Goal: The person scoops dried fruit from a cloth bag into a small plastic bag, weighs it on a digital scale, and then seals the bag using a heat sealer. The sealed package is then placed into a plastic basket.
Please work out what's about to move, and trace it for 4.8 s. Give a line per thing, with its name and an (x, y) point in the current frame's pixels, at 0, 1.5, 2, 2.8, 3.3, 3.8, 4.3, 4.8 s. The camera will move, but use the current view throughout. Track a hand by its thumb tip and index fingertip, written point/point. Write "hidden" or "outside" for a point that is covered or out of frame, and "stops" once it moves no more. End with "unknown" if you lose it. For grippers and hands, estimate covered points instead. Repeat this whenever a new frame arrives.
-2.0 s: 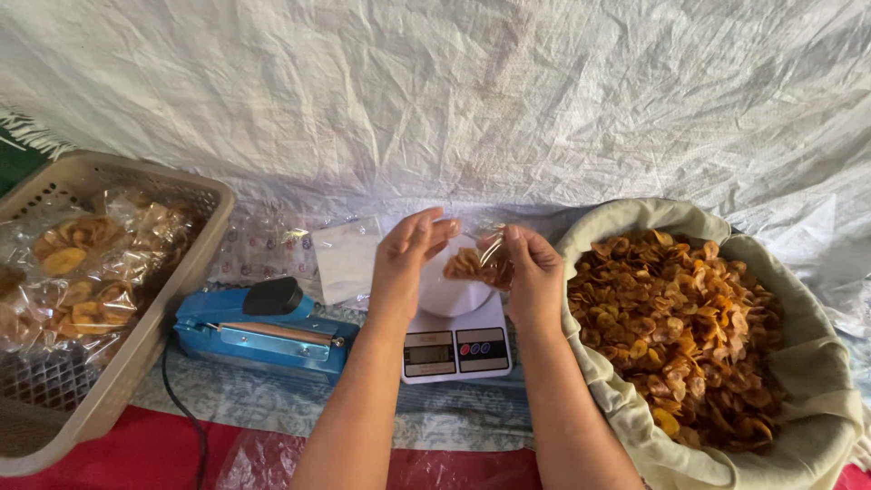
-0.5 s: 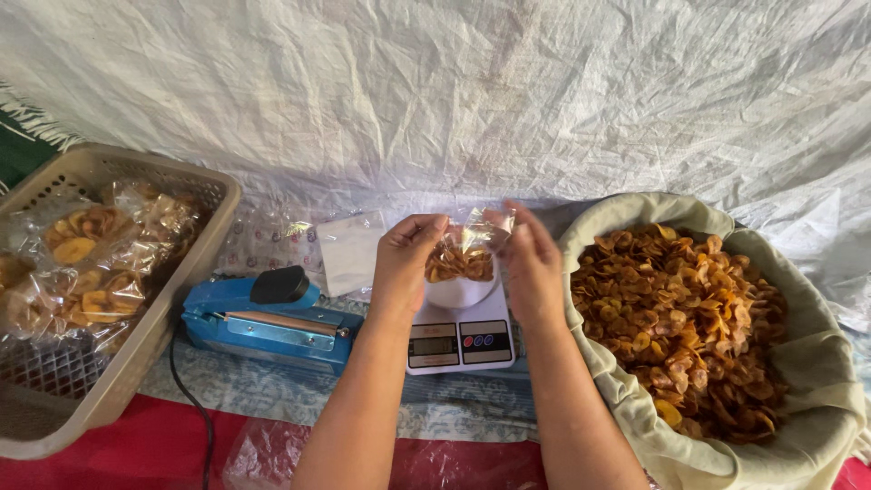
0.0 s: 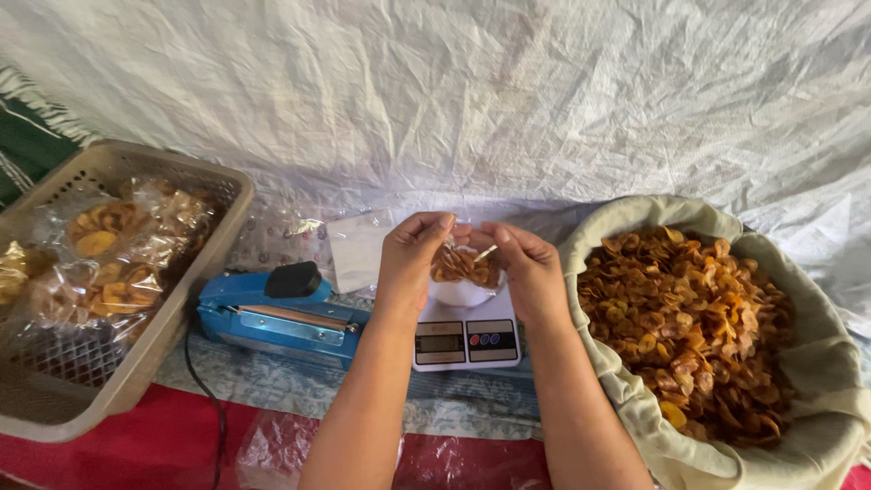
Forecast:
small clear bag of dried fruit: (465, 261) (284, 321) (285, 315) (282, 304) (277, 291) stops
blue heat sealer: (283, 317) (283, 317) (283, 317) (263, 329) stops
left hand: (447, 222)/(453, 221) (290, 342)/(258, 325) (297, 347)/(247, 325) (292, 344)/(233, 322) (289, 346)/(230, 322) (278, 351)/(227, 326) (278, 339)/(289, 351) (286, 335)/(298, 348)
right hand: (500, 232)/(485, 226) (305, 328)/(288, 310) (279, 347)/(242, 313) (292, 330)/(262, 299) (304, 336)/(281, 313) (315, 342)/(292, 321) stops

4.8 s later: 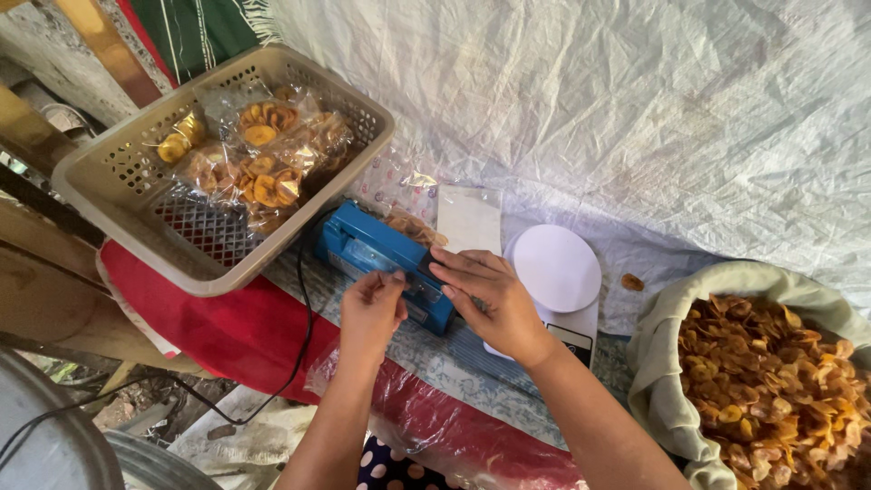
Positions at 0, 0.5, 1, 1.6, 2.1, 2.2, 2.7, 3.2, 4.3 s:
small clear bag of dried fruit: (410, 230) (410, 230) (411, 254) (408, 235) (413, 237) (412, 238) (411, 237) (413, 238) (584, 280)
blue heat sealer: (385, 263) (387, 262) (390, 262) (379, 265) (386, 262) (386, 264) (385, 264) (388, 262) (416, 260)
left hand: (401, 274)/(405, 289) (399, 275)/(405, 288) (402, 269)/(408, 284) (402, 276)/(410, 292) (397, 272)/(409, 285) (399, 274)/(409, 288) (401, 280)/(407, 287) (402, 277)/(407, 283) (589, 240)/(576, 213)
right hand: (444, 293)/(431, 267) (446, 293)/(431, 264) (438, 264)/(418, 233) (436, 294)/(424, 260) (443, 294)/(431, 266) (443, 294)/(431, 266) (441, 294)/(432, 268) (443, 293)/(432, 264) (609, 276)/(585, 259)

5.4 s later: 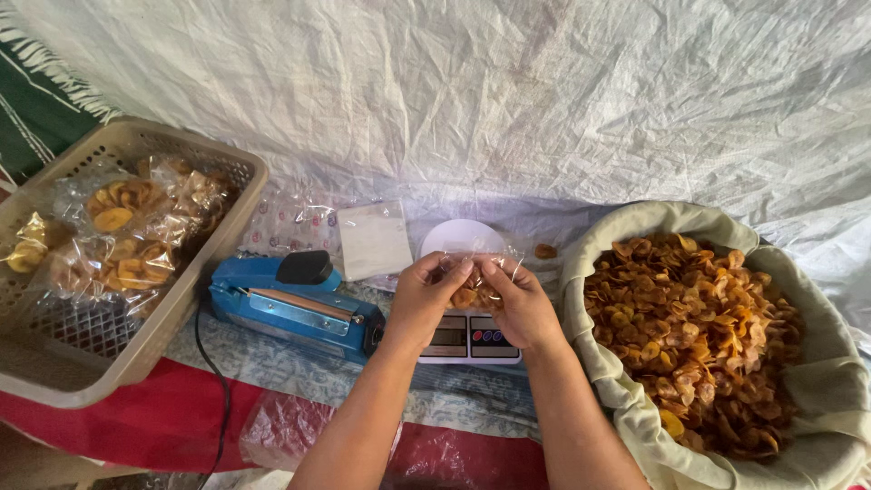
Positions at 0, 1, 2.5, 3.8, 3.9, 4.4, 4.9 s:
small clear bag of dried fruit: (476, 283) (34, 217) hidden hidden hidden hidden hidden
empty clear plastic bag: hidden hidden hidden (552, 215) (554, 244) (537, 234) (528, 231)
left hand: (466, 268)/(470, 265) outside (442, 201)/(441, 167) (445, 212)/(453, 186) (487, 233)/(502, 221) (530, 248)/(523, 271) (530, 252)/(513, 278)
right hand: (492, 266)/(474, 264) (498, 262)/(474, 258) (372, 274)/(375, 240) (592, 189)/(586, 180) (607, 197)/(600, 195) (527, 283)/(542, 261) (527, 283)/(537, 256)

